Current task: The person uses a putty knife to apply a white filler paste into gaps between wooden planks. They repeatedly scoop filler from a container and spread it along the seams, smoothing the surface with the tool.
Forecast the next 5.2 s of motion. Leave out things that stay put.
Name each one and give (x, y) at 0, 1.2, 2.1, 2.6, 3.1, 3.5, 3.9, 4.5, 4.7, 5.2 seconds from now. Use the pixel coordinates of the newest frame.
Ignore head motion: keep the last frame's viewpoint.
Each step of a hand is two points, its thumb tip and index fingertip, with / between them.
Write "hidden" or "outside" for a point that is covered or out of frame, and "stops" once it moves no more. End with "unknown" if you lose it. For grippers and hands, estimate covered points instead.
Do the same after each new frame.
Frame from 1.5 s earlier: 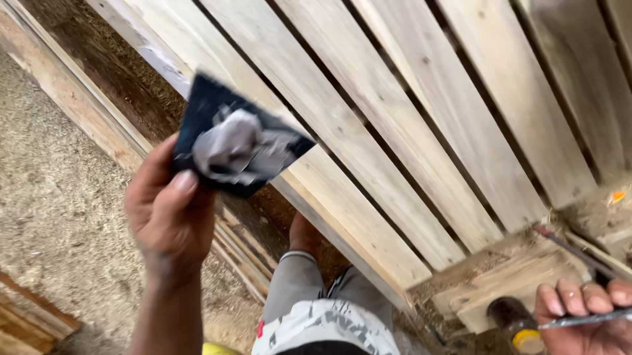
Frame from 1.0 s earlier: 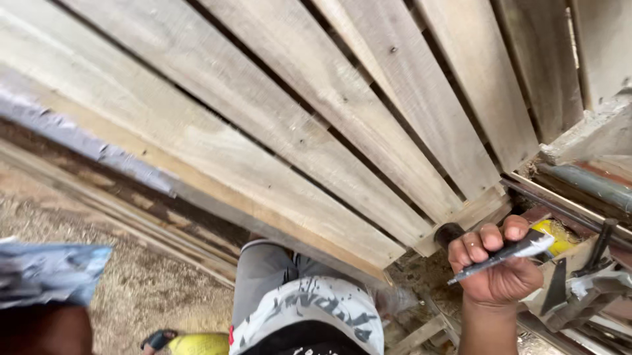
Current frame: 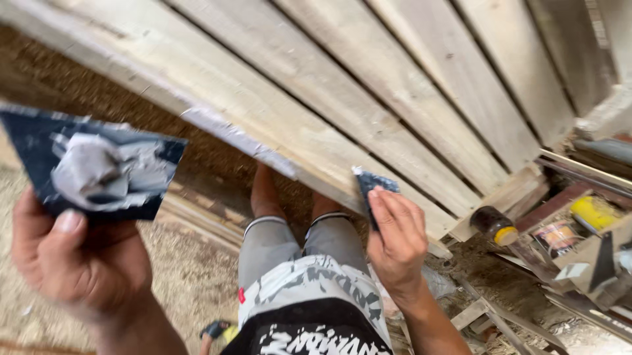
dark metal plate with a blob of filler: (97, 166) (68, 206) outside outside outside outside outside outside outside hidden
small dark putty scraper blade: (376, 193) (321, 231) (271, 199) (260, 196) (238, 214) (164, 158) (137, 155) (152, 125) (144, 128) (29, 107)
left hand: (75, 217)/(65, 187) (30, 247)/(19, 218) outside outside outside outside outside outside outside unknown
right hand: (381, 216)/(372, 189) (328, 239)/(321, 222) (276, 226)/(262, 195) (266, 220)/(251, 195) (249, 239)/(237, 213) (172, 205)/(145, 161) (141, 194)/(117, 145) (145, 149)/(128, 113) (141, 161)/(126, 121) (33, 166)/outside

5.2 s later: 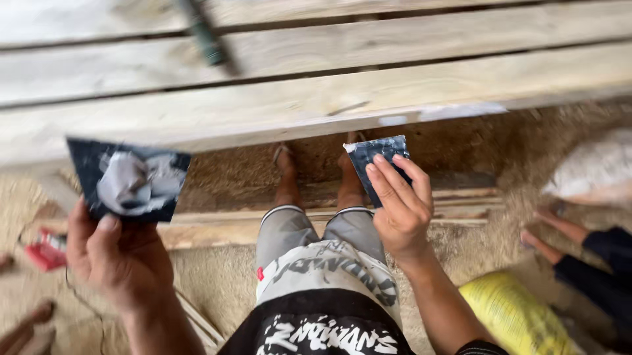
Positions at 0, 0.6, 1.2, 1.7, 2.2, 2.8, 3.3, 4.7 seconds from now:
dark metal plate with a blob of filler: (129, 181) (84, 217) (40, 243) outside outside outside outside outside
small dark putty scraper blade: (378, 166) (316, 159) (295, 173) (203, 174) (200, 172) (232, 199) (259, 228) outside
left hand: (108, 218)/(96, 194) (66, 255)/(52, 232) (34, 288)/(15, 266) outside outside outside outside (412, 15)/outside
right hand: (392, 193)/(371, 166) (327, 179)/(303, 157) (313, 192)/(281, 173) (216, 195)/(186, 175) (211, 187)/(186, 171) (239, 216)/(233, 200) (276, 245)/(271, 228) outside

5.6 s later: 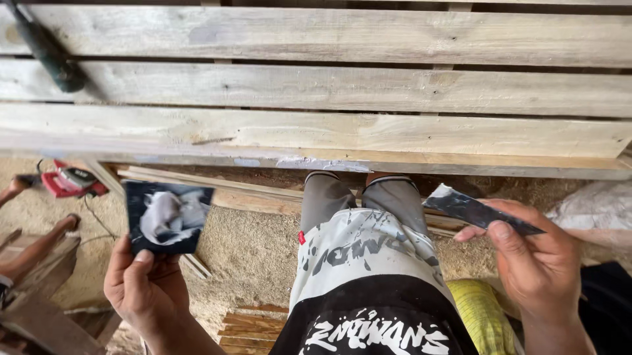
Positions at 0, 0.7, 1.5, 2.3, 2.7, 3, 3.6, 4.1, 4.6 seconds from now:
dark metal plate with a blob of filler: (167, 217) (224, 188) (255, 182) (225, 153) (225, 154) (221, 155) (216, 156) (212, 155) (213, 160)
small dark putty scraper blade: (476, 210) (376, 206) (276, 206) (319, 169) (323, 169) (334, 164) (319, 190) (318, 190) (323, 147)
left hand: (141, 253)/(133, 231) (185, 211)/(192, 185) (226, 206)/(238, 179) (195, 182)/(196, 151) (195, 183)/(198, 153) (190, 183)/(193, 153) (187, 183)/(189, 153) (182, 181)/(186, 153) (181, 188)/(181, 161)
right hand: (497, 228)/(485, 214) (387, 221)/(387, 204) (302, 231)/(272, 212) (346, 180)/(325, 168) (333, 182)/(320, 170) (351, 176)/(335, 164) (332, 205)/(317, 192) (332, 209)/(317, 193) (336, 147)/(328, 149)

